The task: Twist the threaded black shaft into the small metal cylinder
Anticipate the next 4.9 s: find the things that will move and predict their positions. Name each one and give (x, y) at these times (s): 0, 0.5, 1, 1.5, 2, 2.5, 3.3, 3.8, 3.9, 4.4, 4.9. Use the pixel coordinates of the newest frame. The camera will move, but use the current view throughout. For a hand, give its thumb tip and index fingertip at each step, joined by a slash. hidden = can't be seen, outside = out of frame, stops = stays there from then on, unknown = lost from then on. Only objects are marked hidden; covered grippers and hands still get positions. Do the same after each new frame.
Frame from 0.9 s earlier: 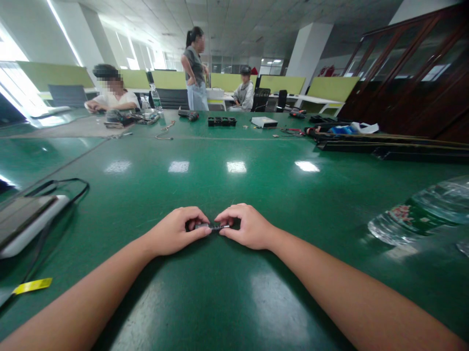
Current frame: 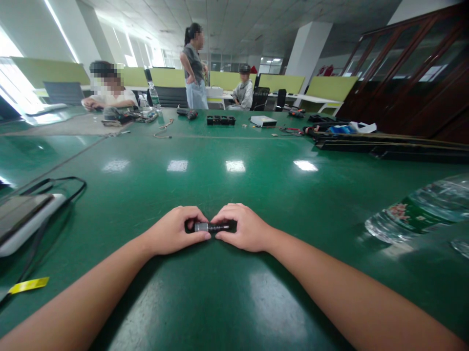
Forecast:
black threaded shaft: (217, 227) (219, 229) (218, 229) (219, 227) (231, 220) (214, 225) (214, 227) (215, 229) (214, 228) (217, 228) (218, 229)
right hand: (219, 236)/(212, 227) (218, 235)/(212, 230) (222, 234)/(216, 230) (221, 232)/(219, 228) (227, 224)/(225, 222) (224, 230)/(211, 214) (222, 228)/(211, 217) (223, 230)/(210, 220) (223, 231)/(210, 221) (217, 235)/(210, 229) (219, 234)/(212, 231)

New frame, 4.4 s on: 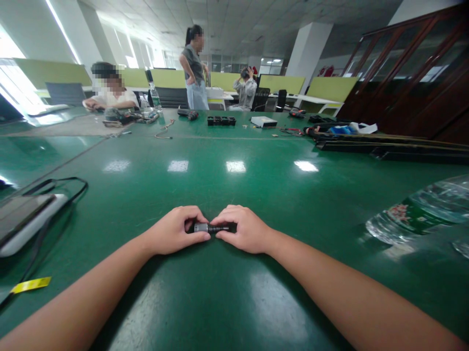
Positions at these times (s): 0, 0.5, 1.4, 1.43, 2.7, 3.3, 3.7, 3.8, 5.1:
right hand: (217, 235)/(210, 229) (219, 235)/(212, 231) (218, 236)/(215, 231) (218, 236)/(215, 230) (225, 229)/(213, 218) (224, 228)/(211, 215) (225, 230)/(211, 216) (224, 231)/(210, 218) (219, 236)/(214, 232)

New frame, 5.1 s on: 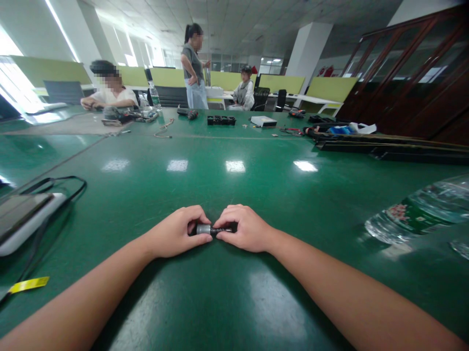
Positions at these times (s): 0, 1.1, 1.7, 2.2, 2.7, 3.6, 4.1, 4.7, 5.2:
small silver metal cylinder with a rod: (204, 229) (200, 227) (195, 222) (196, 223) (199, 225) stops
black threaded shaft: (221, 230) (221, 228) (231, 218) (228, 221) (213, 226) (214, 226) (218, 228) stops
left hand: (210, 238)/(208, 230) (207, 235)/(203, 227) (204, 230)/(199, 224) (204, 230)/(199, 224) (206, 233)/(203, 224) (208, 230)/(206, 225) (209, 235)/(208, 225) stops
right hand: (219, 235)/(214, 232) (220, 233)/(220, 229) (227, 222)/(225, 219) (223, 225)/(221, 223) (222, 229)/(212, 218) (221, 231)/(212, 221) (216, 237)/(211, 228) (218, 234)/(213, 230) (220, 232)/(217, 228)

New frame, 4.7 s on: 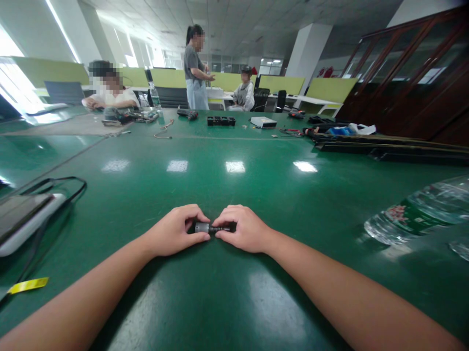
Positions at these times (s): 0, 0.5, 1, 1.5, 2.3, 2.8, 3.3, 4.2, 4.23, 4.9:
black threaded shaft: (219, 229) (218, 227) (218, 226) (233, 215) (214, 224) (211, 224) (211, 227) (212, 230) (213, 229) (218, 231)
right hand: (217, 234)/(213, 230) (219, 233)/(216, 229) (221, 230)/(219, 227) (229, 218)/(226, 217) (224, 226)/(214, 215) (224, 228)/(214, 218) (222, 230)/(209, 218) (223, 232)/(210, 220) (222, 233)/(211, 221) (217, 237)/(210, 232)

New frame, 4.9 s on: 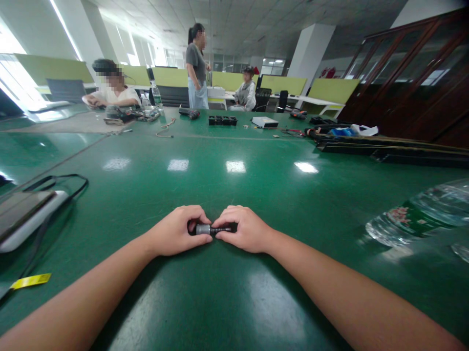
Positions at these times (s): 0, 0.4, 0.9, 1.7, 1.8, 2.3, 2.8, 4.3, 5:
small silver metal cylinder with a rod: (203, 229) (201, 230) (200, 228) (194, 222) (194, 223) (197, 225) (198, 225) (203, 228) (203, 226)
black threaded shaft: (219, 230) (218, 231) (217, 229) (232, 216) (232, 219) (226, 221) (213, 225) (219, 228) (219, 227)
left hand: (210, 238)/(207, 231) (209, 238)/(206, 231) (207, 236)/(204, 229) (202, 229)/(198, 223) (202, 229)/(197, 223) (205, 231)/(201, 225) (206, 235)/(203, 226) (210, 238)/(210, 229) (209, 236)/(207, 227)
right hand: (218, 236)/(211, 232) (220, 236)/(213, 232) (221, 234)/(215, 231) (228, 220)/(226, 218) (227, 223)/(225, 220) (223, 226)/(220, 223) (224, 230)/(211, 218) (219, 234)/(214, 230) (221, 235)/(217, 230)

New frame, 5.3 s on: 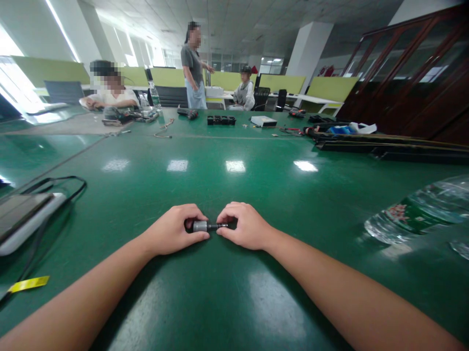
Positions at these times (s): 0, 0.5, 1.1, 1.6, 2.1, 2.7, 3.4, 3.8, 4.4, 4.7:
black threaded shaft: (222, 225) (230, 218) (224, 220) (211, 223) (212, 223) (212, 227) (220, 228) stops
right hand: (218, 232)/(218, 228) (225, 224)/(224, 221) (218, 224)/(216, 222) (222, 228)/(210, 220) (222, 225)/(209, 216) (224, 229)/(210, 219) (216, 236)/(209, 231) (217, 236)/(211, 232) (221, 235)/(216, 231) (220, 234)/(218, 230)

